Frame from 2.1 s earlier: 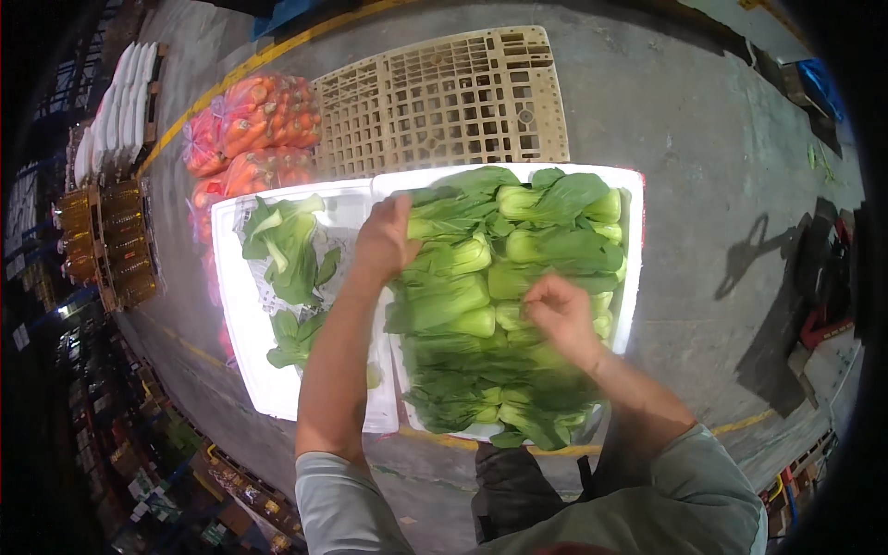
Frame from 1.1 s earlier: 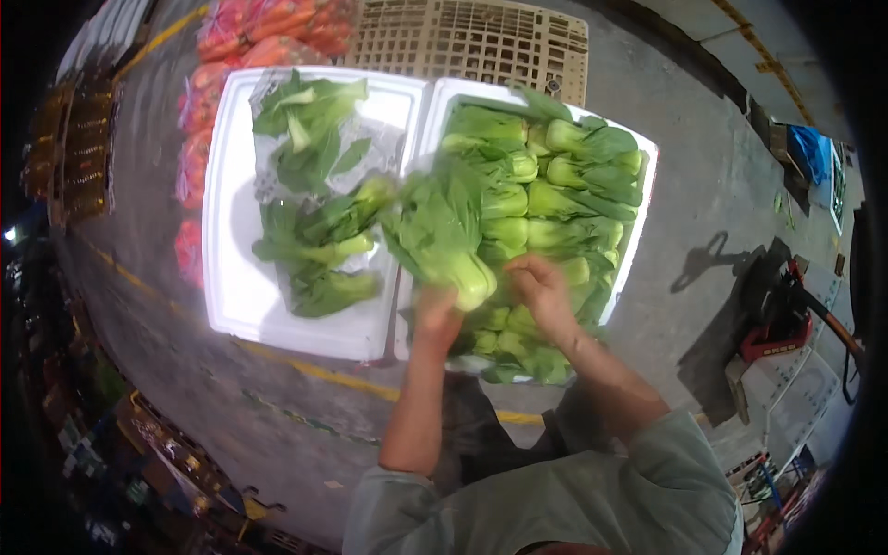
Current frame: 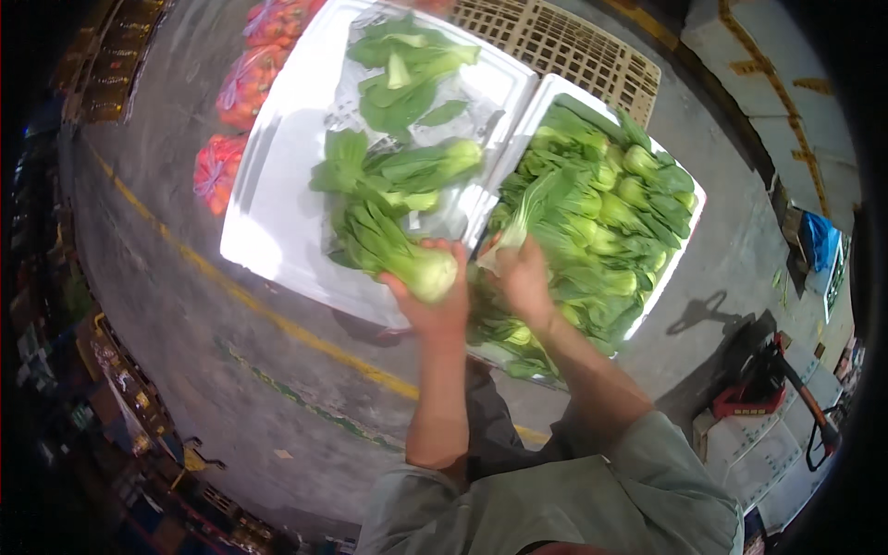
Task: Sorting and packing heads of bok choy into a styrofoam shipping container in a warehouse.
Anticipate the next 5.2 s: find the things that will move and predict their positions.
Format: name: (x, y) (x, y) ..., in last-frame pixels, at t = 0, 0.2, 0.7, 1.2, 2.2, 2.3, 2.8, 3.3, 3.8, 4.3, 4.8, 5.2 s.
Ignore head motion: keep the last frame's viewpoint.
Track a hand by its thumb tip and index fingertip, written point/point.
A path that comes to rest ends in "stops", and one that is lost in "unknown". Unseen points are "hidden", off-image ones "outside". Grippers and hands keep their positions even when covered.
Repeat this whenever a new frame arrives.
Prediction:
large bok choy head: (395, 250) (353, 234) (395, 224) (421, 221) (310, 262) (315, 260) (347, 252) (346, 262) (354, 225) (517, 183) (617, 187) (690, 249)
bok choy leaf: (524, 215) (480, 124) (391, 89) (391, 89) (391, 89) (391, 89) (391, 89) (391, 89) (391, 89) hidden hidden hidden
bok choy leaf: hidden hidden hidden hidden hidden hidden hidden (456, 146) (344, 107) stops
left hand: (374, 276)/(410, 239) (341, 272)/(382, 229) (414, 263)/(424, 238) (471, 250)/(457, 229) (338, 282)/(350, 245) (351, 281)/(360, 241) (401, 264)/(389, 240) (363, 259)/(379, 233) (399, 249)/(401, 222) (537, 229)/(524, 206) (608, 242)/(596, 215) (604, 184)/(591, 152)
right hand: (502, 247)/(497, 238) (449, 175)/(454, 180) (446, 251)/(445, 240) (467, 244)/(486, 240) (402, 120)/(421, 126) (393, 107)/(415, 94) (419, 275)/(421, 241) (441, 210)/(439, 217) (429, 275)/(430, 219) (550, 241)/(555, 200) (605, 248)/(612, 213) (672, 296)/(658, 275)

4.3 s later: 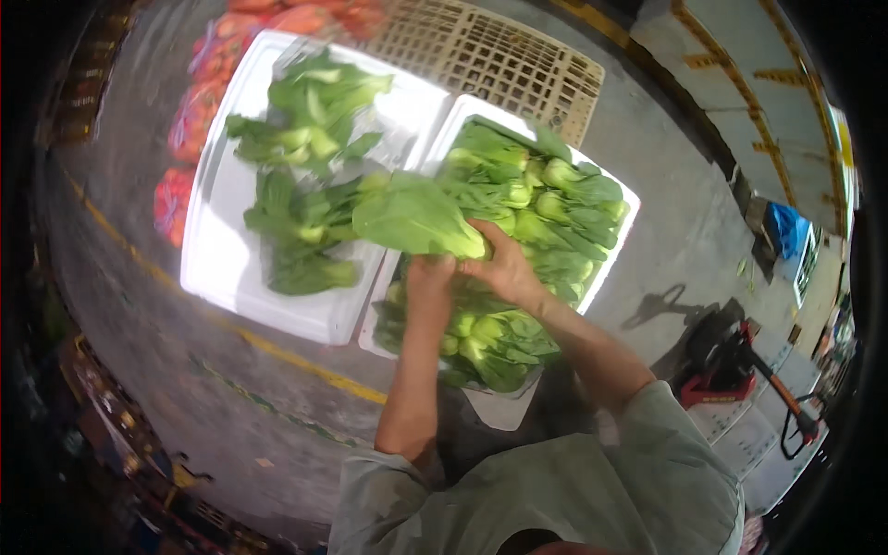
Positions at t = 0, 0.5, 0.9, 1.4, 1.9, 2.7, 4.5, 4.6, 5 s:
large bok choy head: (416, 219) (509, 218) (608, 270) (512, 288) (531, 271) stops
dark bok choy leaf with thick stalk: (493, 144) (493, 144) (493, 144) (493, 144) (493, 144) (485, 146) (580, 137) (524, 92) (348, 104)
left hand: (448, 255)/(440, 231) (521, 262)/(513, 235) (529, 199)/(517, 167) (503, 220)/(500, 187) (509, 216)/(501, 184) (508, 230)/(502, 195) (524, 210)/(510, 167) (530, 199)/(512, 161) (516, 210)/(508, 166)
right hand: (461, 265)/(470, 223) (519, 267)/(532, 230) (601, 308)/(591, 285) (536, 322)/(545, 284) (548, 273)/(558, 248) (509, 172)/(510, 164) (545, 168)/(546, 151) (479, 139)/(485, 115) (517, 236)/(519, 212)

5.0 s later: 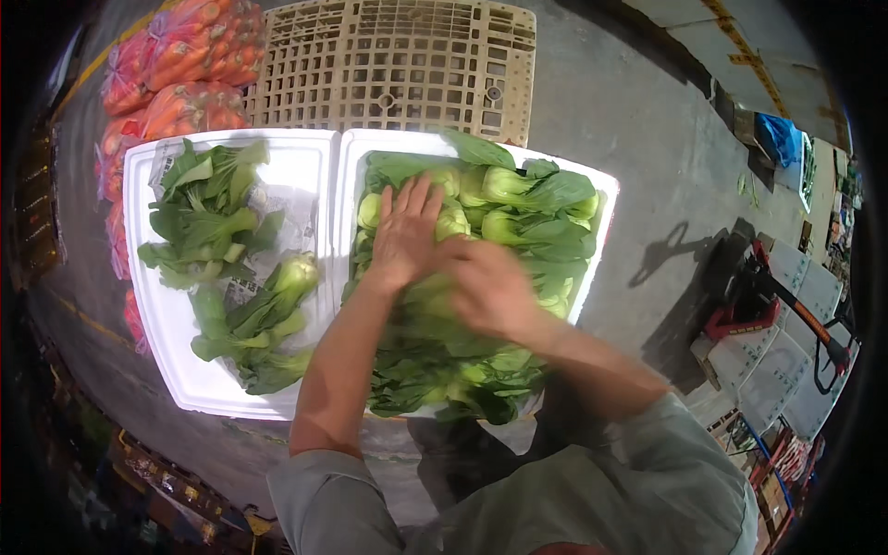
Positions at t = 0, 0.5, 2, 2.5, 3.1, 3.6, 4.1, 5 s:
large bok choy head: (469, 337) (469, 337) (469, 337) (497, 312) (462, 221) (397, 189) (489, 165) (405, 174)
left hand: (458, 238)/(433, 187) (458, 250)/(437, 205) (469, 236)/(462, 193) (431, 268)/(420, 236) (447, 257)/(436, 229) (450, 255)/(440, 221) stops
right hand: (456, 297)/(448, 271) (489, 174)/(494, 146) (550, 250)/(556, 209) (535, 327)/(533, 284) (498, 265)/(501, 208) (451, 202)/(442, 161) (497, 225)/(484, 180) (437, 190)/(425, 164)

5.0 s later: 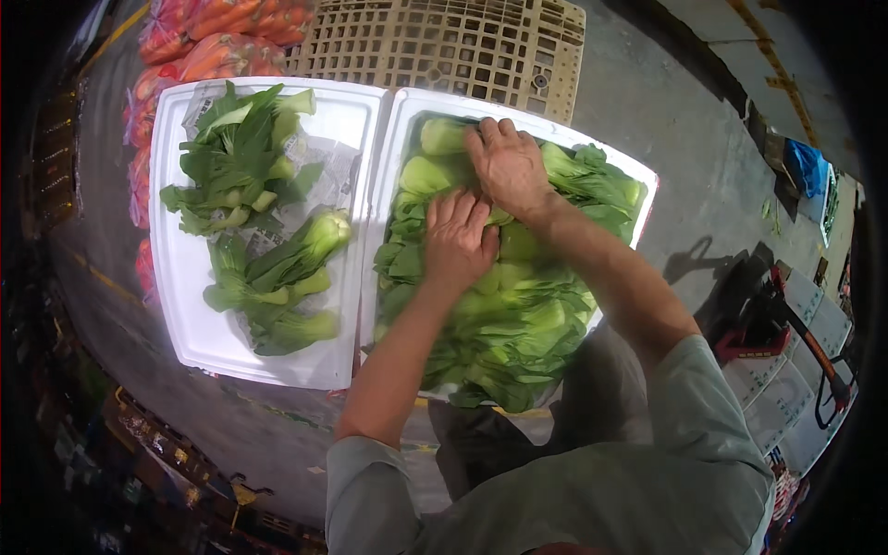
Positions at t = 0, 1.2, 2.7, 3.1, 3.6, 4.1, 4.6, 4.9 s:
left hand: (492, 229)/(487, 198) (453, 168)/(452, 131) (386, 372)/(371, 358) (477, 400)/(465, 386) (475, 393)/(469, 374) (482, 398)/(478, 391) (472, 384)/(471, 378) (457, 390)/(458, 382)
right hand: (485, 162)/(477, 135) (465, 186)/(477, 150) (509, 225)/(506, 189) (514, 417)/(501, 404) (507, 412)/(507, 397) (481, 403)/(486, 383) (481, 396)/(476, 386) (345, 238)/(311, 224)

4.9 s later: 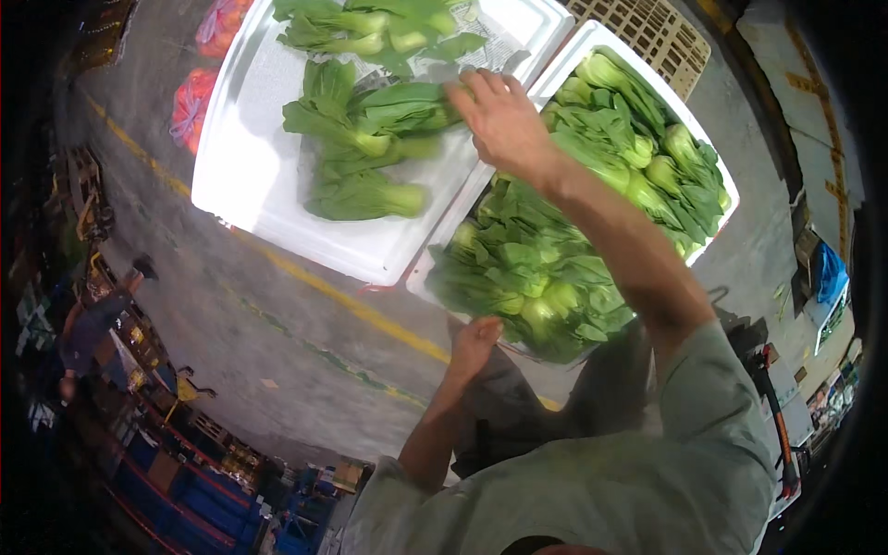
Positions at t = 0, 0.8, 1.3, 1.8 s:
bok choy head with pale base: (412, 108) (529, 167) (605, 177) (609, 85)
left hand: (498, 328)/(498, 321) (563, 233)/(546, 202) (613, 235)/(602, 209) (649, 168)/(643, 144)
right hand: (482, 116)/(457, 87) (574, 257)/(592, 194) (622, 262)/(619, 238) (643, 156)/(673, 100)

